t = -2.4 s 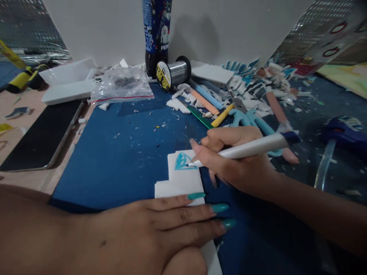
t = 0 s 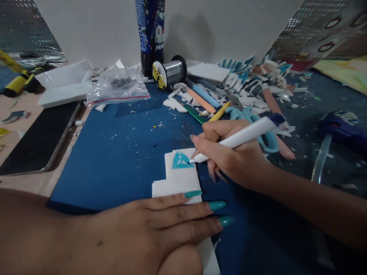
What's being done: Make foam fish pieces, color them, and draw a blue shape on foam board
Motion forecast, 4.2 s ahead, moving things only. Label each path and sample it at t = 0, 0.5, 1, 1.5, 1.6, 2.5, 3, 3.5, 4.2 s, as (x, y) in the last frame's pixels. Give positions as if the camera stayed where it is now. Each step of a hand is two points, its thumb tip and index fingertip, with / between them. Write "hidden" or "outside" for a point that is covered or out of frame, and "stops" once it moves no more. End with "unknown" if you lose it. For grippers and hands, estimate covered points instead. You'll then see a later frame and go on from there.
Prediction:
white marker with blue tip: (237, 139) (234, 138) (230, 140) (227, 143) (227, 139) (230, 139) (225, 149) (224, 151) (229, 150)
left hand: outside/(220, 232) outside/(222, 231) outside/(220, 227) outside/(226, 241) outside/(225, 240) outside/(196, 263) outside/(207, 265) outside/(211, 261) outside/(212, 265)
right hand: (189, 139)/(232, 146) (186, 139)/(227, 146) (183, 139)/(222, 146) (179, 142)/(216, 152) (178, 141)/(214, 151) (183, 139)/(224, 146) (176, 155)/(212, 159) (177, 155)/(213, 158) (182, 152)/(222, 154)

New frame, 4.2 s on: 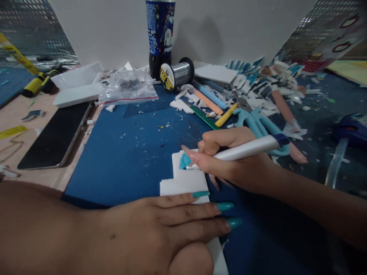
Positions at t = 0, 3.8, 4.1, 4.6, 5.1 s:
left hand: outside/(221, 266) outside outside outside/(224, 266) (171, 224)/(180, 221)

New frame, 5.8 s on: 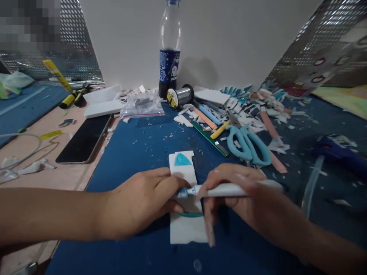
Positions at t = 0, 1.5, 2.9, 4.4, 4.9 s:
white marker with blue tip: (236, 189) (211, 175) (207, 191) hidden hidden
left hand: (186, 198)/(186, 193) (176, 167)/(190, 168) (173, 197)/(205, 163) (174, 187)/(181, 157) (178, 199)/(192, 175)
right hand: (238, 173)/(209, 192) (198, 172)/(198, 187) (201, 186)/(190, 205) unknown

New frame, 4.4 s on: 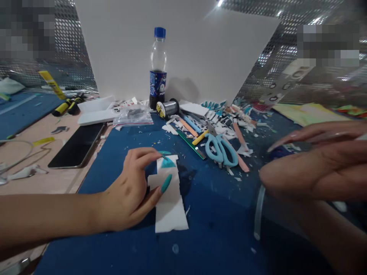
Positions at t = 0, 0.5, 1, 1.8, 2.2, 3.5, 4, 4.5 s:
white foam piece with blue drawing: (170, 195) (170, 195) (173, 193) (173, 193) (172, 195) (158, 198) (163, 200) (181, 194)
dark gray marker: hidden hidden hidden hidden (208, 101) hidden (220, 162) (225, 163)
light blue scissors: (218, 146) (218, 146) (211, 144) (218, 145) stops
left hand: (157, 182)/(162, 157) (160, 192)/(171, 171) (161, 199)/(171, 192) (160, 200)/(172, 192) (163, 194)/(166, 180) (142, 220)/(142, 206) (151, 199)/(147, 190) (158, 206)/(150, 173)

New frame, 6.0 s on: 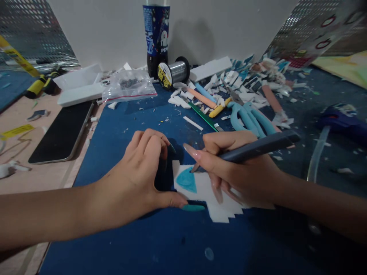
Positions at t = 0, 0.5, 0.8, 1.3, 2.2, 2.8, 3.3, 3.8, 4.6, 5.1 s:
white foam piece with blue drawing: (213, 192) (213, 194) (213, 194) (213, 193) (213, 194) (239, 203) (239, 203) (239, 203) (239, 203) (264, 217)
dark gray marker: (249, 150) (251, 152) (249, 152) (248, 151) (254, 151) hidden (232, 161) (237, 195) outside hidden
left hand: (190, 205)/(163, 163) (192, 206)/(163, 165) (191, 204)/(163, 163) (190, 203)/(163, 164) (190, 198)/(163, 160) (165, 149)/(168, 154) (172, 155)/(176, 162) (167, 264)/(170, 237) (151, 243)/(173, 217) (176, 246)/(196, 210)

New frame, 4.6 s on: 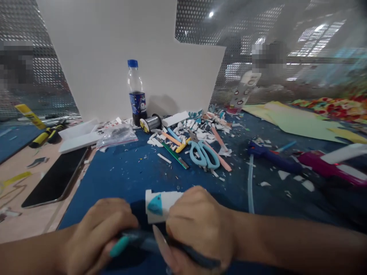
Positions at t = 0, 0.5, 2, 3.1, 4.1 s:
white foam piece with blue drawing: (169, 203) (180, 212) stops
dark gray marker: (169, 248) (217, 114) hidden hidden hidden
light blue scissors: (202, 151) (202, 151) (202, 146) (197, 144) hidden
left hand: (116, 236)/(134, 225) (129, 233)/(146, 215) (139, 215)/(148, 217) (136, 233)/(148, 213) (136, 231)/(151, 213)
right hand: (168, 244)/(187, 250) (193, 126)/(193, 120) (200, 138)/(200, 132) (191, 149)/(199, 136) unknown

